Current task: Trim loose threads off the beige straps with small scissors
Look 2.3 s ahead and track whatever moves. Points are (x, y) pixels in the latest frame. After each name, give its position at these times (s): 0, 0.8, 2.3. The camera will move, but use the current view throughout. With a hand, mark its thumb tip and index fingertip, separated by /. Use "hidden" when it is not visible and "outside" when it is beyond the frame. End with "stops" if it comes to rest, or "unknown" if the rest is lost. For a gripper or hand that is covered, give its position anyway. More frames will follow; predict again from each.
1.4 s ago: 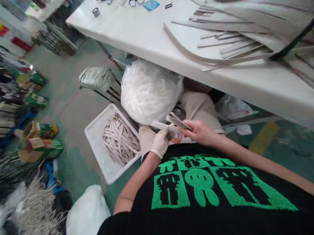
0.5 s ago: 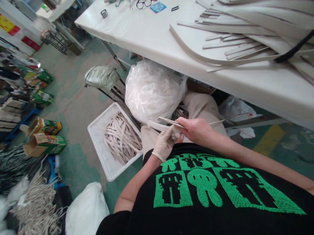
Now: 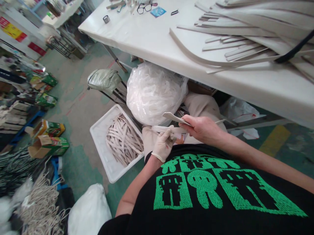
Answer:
beige strap: (164, 129) (169, 129) (175, 129)
beige strap: (176, 119) (176, 119) (181, 126)
beige strap: (181, 120) (182, 120) (185, 126)
left hand: (171, 128)/(170, 128) (176, 128)/(174, 128) (178, 129)/(180, 131)
right hand: (179, 123)/(182, 125) (180, 123)/(184, 125) (179, 129)/(178, 131)

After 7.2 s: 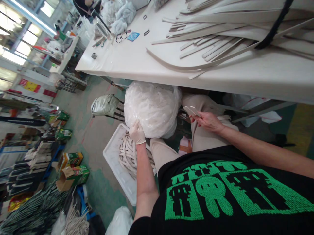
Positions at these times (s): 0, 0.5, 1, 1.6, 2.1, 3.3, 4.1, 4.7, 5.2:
beige strap: (190, 112) (191, 111) (190, 111) (170, 131) (169, 125) (177, 123) (186, 122) (182, 130) (182, 131)
beige strap: (195, 111) (195, 110) (194, 109) (173, 128) (172, 122) (179, 121) (190, 119) (187, 129) (187, 129)
clear plastic sleeve: hidden hidden (157, 129) (164, 128) (172, 137) (175, 131) (170, 132) (166, 127) (166, 127)
left hand: (139, 123)/(138, 119) (144, 121)/(144, 121) (156, 137)/(157, 134) (171, 148)/(177, 141) unknown
right hand: (191, 115)/(191, 120) (191, 115)/(191, 120) (187, 116)/(188, 121) (166, 137)/(171, 142) (166, 133)/(167, 135) (171, 135)/(177, 133) (184, 126)/(184, 131) (182, 136)/(186, 142) (181, 136)/(186, 142)

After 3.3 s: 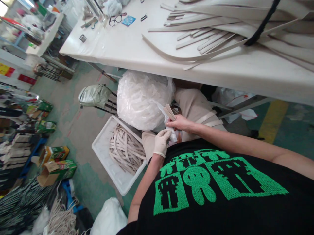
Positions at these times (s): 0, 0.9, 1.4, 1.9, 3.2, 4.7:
beige strap: (169, 114) (177, 112) (174, 121) (174, 121) (166, 138) (155, 137)
beige strap: (171, 112) (181, 110) (178, 119) (178, 119) (211, 126) (195, 129)
clear plastic sleeve: (167, 121) (162, 122) (158, 117) (159, 117) (146, 134) (142, 139)
left hand: (172, 131)/(171, 131) (164, 120)/(166, 124) (165, 114)/(166, 117) (166, 115)/(166, 118) (154, 138)/(153, 135) (151, 139)/(150, 134)
right hand: (163, 125)/(168, 124) (176, 116)/(176, 122) (173, 126)/(176, 132) (173, 126)/(177, 132) (170, 140)/(173, 144) (157, 140)/(163, 142)

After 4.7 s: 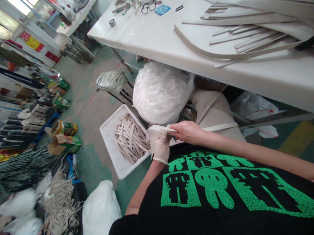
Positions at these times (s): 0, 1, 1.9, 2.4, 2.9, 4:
beige strap: (168, 129) (176, 141) (175, 141) (172, 137) (173, 135) (173, 144)
beige strap: (216, 128) (228, 132) (228, 135) (233, 136) (233, 136) hidden
clear plastic sleeve: (155, 129) (164, 136) (165, 138) (163, 135) (167, 134) (168, 143)
left hand: (164, 130)/(163, 126) (158, 129)/(164, 124) (160, 131)/(164, 130) (153, 128)/(156, 127) (157, 128)/(161, 126) unknown
right hand: (169, 132)/(174, 136) (183, 141)/(192, 148) (186, 144)/(188, 147) (182, 139)/(177, 139) (189, 138)/(180, 138) (197, 138)/(196, 142)

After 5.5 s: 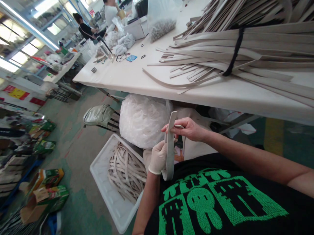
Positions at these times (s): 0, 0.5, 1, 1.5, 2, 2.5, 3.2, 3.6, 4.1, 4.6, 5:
beige strap: (170, 155) (170, 157) (168, 151) (171, 144) (125, 175) hidden hidden hidden hidden hidden hidden
beige strap: hidden hidden hidden hidden hidden hidden (175, 141) (169, 133) (175, 124) stops
clear plastic sleeve: (170, 162) (170, 164) (169, 162) (169, 149) (125, 175) hidden hidden hidden hidden hidden hidden
left hand: (171, 141)/(176, 140) (168, 146)/(173, 148) (172, 146)/(176, 147) (169, 156)/(173, 161) (119, 179)/(122, 172) unknown
right hand: (169, 132)/(163, 133) (168, 133)/(162, 133) (169, 129)/(166, 121) (173, 120)/(178, 124) (166, 131)/(168, 130) (174, 134)/(173, 136) (169, 151)/(170, 154) (175, 138)/(178, 142) (177, 129)/(180, 135) (177, 129)/(179, 134) (167, 133)/(168, 138)

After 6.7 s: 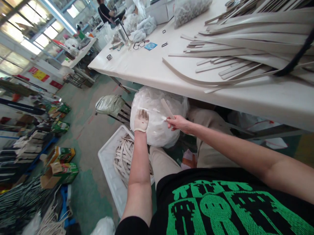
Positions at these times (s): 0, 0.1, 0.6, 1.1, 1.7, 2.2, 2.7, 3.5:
beige strap: (169, 111) (169, 107) (173, 105) (165, 113) (161, 142) (163, 157) (163, 154) (159, 155)
clear plastic sleeve: (155, 114) (154, 111) (159, 120) (163, 131) (142, 145) (145, 147) (145, 145) (148, 147)
left hand: (138, 112)/(140, 111) (136, 112)/(138, 109) (153, 123)/(155, 125) (171, 138)/(171, 138) (142, 147)/(144, 145) (143, 146)/(146, 144) (144, 142)/(148, 139) (155, 150)/(157, 149)
right hand: (165, 121)/(165, 121) (165, 116)/(164, 114) (166, 113)/(163, 109) (163, 128)/(156, 123) (165, 152)/(171, 160) (169, 166)/(177, 175) (168, 163)/(177, 173) (164, 165)/(173, 175)

